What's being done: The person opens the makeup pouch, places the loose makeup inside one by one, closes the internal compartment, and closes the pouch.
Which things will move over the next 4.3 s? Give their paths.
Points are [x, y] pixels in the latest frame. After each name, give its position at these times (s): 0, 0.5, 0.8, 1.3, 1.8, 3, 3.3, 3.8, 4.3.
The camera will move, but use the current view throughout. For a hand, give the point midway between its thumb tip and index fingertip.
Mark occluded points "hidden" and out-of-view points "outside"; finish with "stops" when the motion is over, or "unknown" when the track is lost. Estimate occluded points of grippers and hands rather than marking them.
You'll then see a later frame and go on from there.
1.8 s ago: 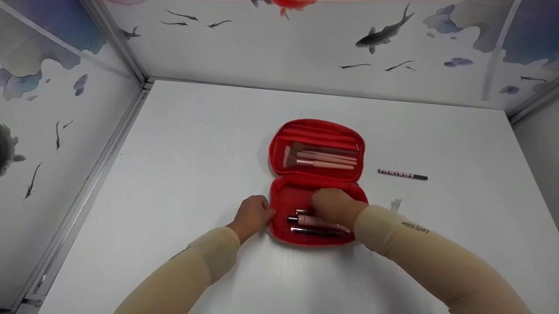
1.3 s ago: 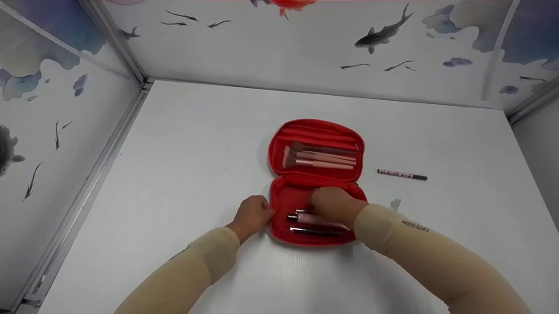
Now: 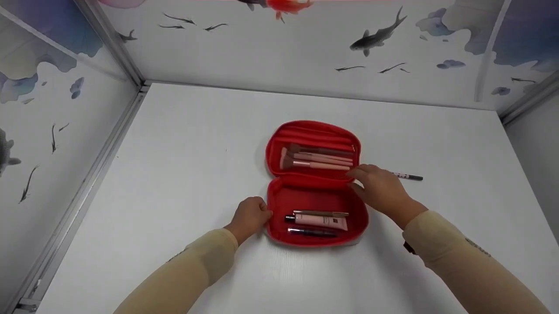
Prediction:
pink and black patterned makeup pencil: [399, 175] [399, 175] [399, 175] [397, 174] [397, 174] [398, 174] [400, 172] [393, 171] [377, 178]
right hand: [351, 183] [375, 180] [384, 178] [390, 175] [396, 175] [394, 176] [396, 175] [390, 174] [372, 180]

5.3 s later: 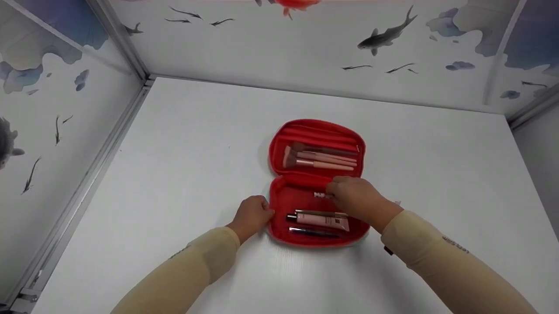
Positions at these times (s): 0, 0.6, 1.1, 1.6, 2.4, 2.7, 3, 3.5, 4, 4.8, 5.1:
pink and black patterned makeup pencil: [337, 198] [326, 205] [323, 206] stops
left hand: [274, 213] [274, 213] [274, 214] [274, 213] [273, 210] [273, 210] [275, 204] [273, 190] [287, 175] [316, 157] [326, 153]
right hand: [332, 202] [322, 210] [320, 212] [318, 213] [327, 200] [343, 191] [357, 178] [373, 170] [367, 174] [359, 172] [358, 173]

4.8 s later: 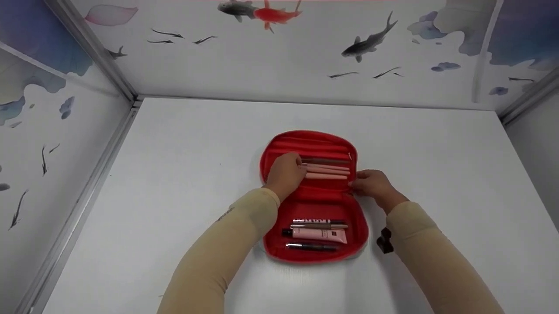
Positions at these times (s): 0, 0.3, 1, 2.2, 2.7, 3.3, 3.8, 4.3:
left hand: [308, 169] [318, 164] [346, 156] [353, 149] [353, 148] [346, 151] [330, 152] [308, 150]

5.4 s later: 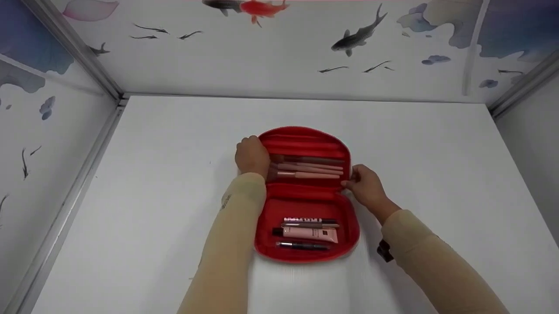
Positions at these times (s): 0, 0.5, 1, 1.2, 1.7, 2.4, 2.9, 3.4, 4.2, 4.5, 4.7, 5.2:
light blue makeup pouch with red lining: [305, 194] [305, 193] [304, 193] [304, 193] [304, 194] [304, 191] [304, 193] [305, 207] [305, 218] [305, 220] [304, 222] [303, 225]
left hand: [263, 148] [262, 156] [252, 159] [253, 161] [260, 163] [258, 162] [256, 164] [255, 175] [255, 201] [252, 206] [251, 210] [251, 223]
right hand: [348, 181] [347, 179] [348, 175] [348, 175] [349, 176] [351, 172] [352, 175] [353, 184] [356, 196] [356, 200] [357, 202] [354, 209]

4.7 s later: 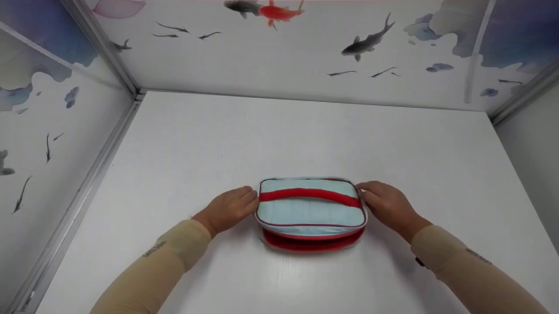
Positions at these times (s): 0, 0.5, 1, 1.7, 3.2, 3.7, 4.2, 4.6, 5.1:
left hand: [261, 201] [260, 213] [259, 213] [262, 200] [307, 180] [320, 183] [329, 186] stops
right hand: [363, 197] [360, 204] [361, 206] [362, 201] [351, 189] stops

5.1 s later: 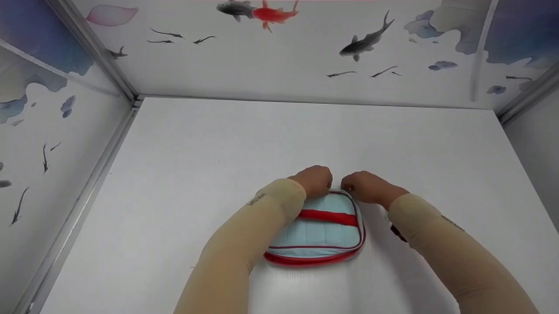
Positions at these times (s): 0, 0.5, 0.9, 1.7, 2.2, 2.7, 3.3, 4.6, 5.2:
light blue makeup pouch with red lining: [311, 226] [311, 226] [308, 224] [288, 210] [301, 221] [302, 222] [304, 222] [310, 214] [298, 192]
left hand: [331, 192] [330, 191] [325, 189] [287, 169] [278, 192] [282, 176] [314, 166] [298, 166] [267, 162]
right hand: [347, 195] [350, 195] [351, 192] [345, 198] [341, 175] [335, 173] [337, 177] [336, 181] [355, 188]

